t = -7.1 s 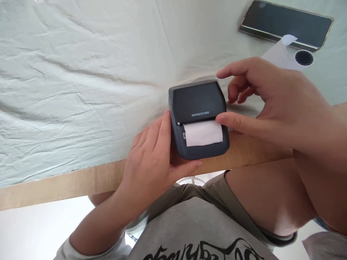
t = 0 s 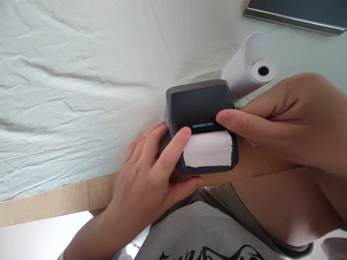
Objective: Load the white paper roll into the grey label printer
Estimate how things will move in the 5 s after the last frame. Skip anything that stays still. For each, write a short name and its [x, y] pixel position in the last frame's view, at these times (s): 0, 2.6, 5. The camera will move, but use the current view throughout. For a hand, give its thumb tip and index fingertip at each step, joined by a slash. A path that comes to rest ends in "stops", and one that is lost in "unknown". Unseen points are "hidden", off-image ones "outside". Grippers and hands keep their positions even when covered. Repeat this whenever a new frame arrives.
left hand: [199, 176]/[190, 130] [205, 166]/[170, 107] [202, 171]/[179, 121]
right hand: [223, 101]/[232, 128] [229, 133]/[231, 125] unknown

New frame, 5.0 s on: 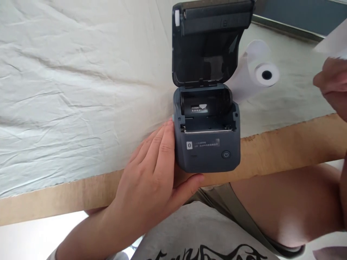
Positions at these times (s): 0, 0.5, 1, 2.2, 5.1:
thick white paper roll with narrow core: [254, 75] [254, 75] [254, 75] [255, 86] [203, 125]
left hand: [204, 170]/[183, 120] [199, 167]/[184, 119] [200, 167]/[182, 120] [199, 166]/[184, 120] [200, 175]/[203, 137]

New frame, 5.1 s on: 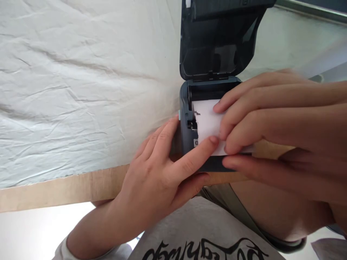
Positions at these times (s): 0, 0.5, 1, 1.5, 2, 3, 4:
grey label printer: [214, 123] [216, 123] [217, 121] [216, 123] [215, 123] [212, 130] [211, 129]
thick white paper roll with narrow core: [213, 121] [219, 126] hidden hidden hidden hidden hidden
left hand: [206, 173]/[210, 134] [193, 166]/[211, 158] [195, 164]/[209, 158] [196, 163]/[203, 127] [213, 175]/[187, 104] [211, 171]/[189, 98] [216, 172]/[186, 113]

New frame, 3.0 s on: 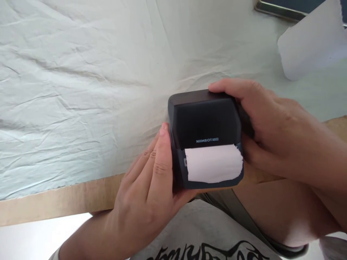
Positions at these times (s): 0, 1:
right hand: [228, 127]/[200, 102] [227, 135]/[210, 93]

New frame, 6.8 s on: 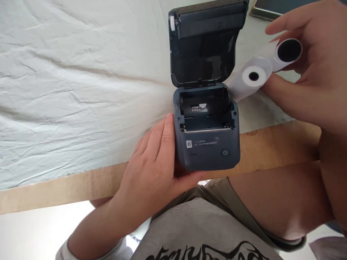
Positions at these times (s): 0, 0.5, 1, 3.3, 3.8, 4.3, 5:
thin white paper roll with wide black core: hidden [285, 65] [280, 57] [207, 105] [203, 113] [199, 119] [206, 126]
left hand: [209, 168]/[184, 110] [207, 167]/[182, 109] [206, 165]/[181, 109] [210, 171]/[184, 112] [209, 170]/[182, 110] [209, 175]/[180, 108] [200, 169]/[198, 138]

